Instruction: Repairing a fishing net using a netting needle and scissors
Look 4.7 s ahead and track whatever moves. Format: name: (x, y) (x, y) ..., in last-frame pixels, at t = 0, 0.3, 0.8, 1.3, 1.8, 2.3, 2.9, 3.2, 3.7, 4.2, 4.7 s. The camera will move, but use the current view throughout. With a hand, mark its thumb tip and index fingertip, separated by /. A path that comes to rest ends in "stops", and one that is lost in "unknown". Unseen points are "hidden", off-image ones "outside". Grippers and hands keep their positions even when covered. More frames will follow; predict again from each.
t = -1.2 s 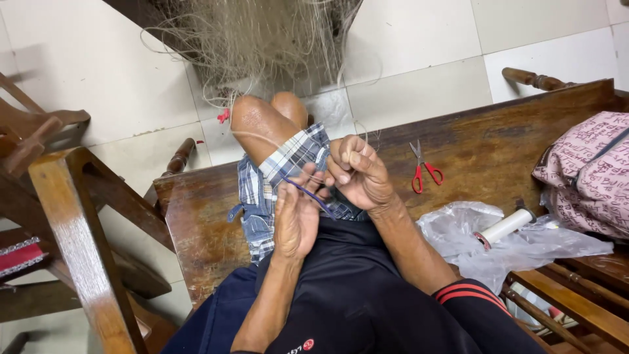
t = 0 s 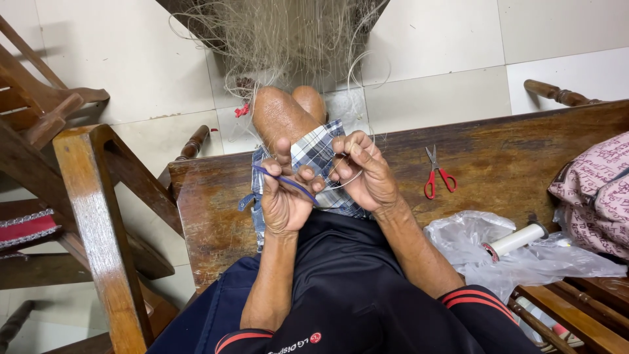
blue netting needle: (289, 181) (289, 182) (293, 200) (285, 180) (303, 171) (298, 176) (292, 186) (285, 183) (264, 178) (257, 181) (258, 179)
clear nylon fishing line strand: (339, 186) (340, 187) (345, 188) (343, 182) (350, 175) (350, 177) (343, 182) (335, 182) (327, 172) (325, 167) (325, 165)
left hand: (267, 175)/(274, 175) (270, 177)/(278, 175) (273, 194)/(282, 193) (265, 172)/(273, 170) (285, 163)/(294, 161) (278, 167)/(288, 167) (271, 178)/(281, 177) (262, 175)/(270, 173) (243, 171)/(250, 169) (235, 178)/(242, 177) (233, 173)/(243, 175)
right hand: (352, 146)/(349, 148) (350, 146)/(347, 148) (351, 143)/(349, 146) (355, 138)/(351, 139) (374, 131)/(370, 132) (371, 135)/(367, 136) (368, 140)/(365, 140) (372, 139)/(369, 140) stops

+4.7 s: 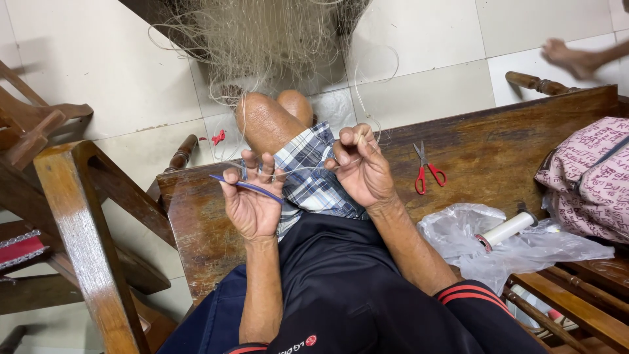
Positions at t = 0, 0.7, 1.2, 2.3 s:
blue netting needle: (249, 187) (261, 178) (253, 167) (249, 168)
left hand: (223, 182)/(233, 183) (239, 168)/(250, 170) (235, 157)/(246, 158) (232, 152)/(243, 153)
right hand: (360, 138)/(357, 138) (356, 134)/(352, 136) (351, 132)/(348, 135) (347, 137)/(340, 134)

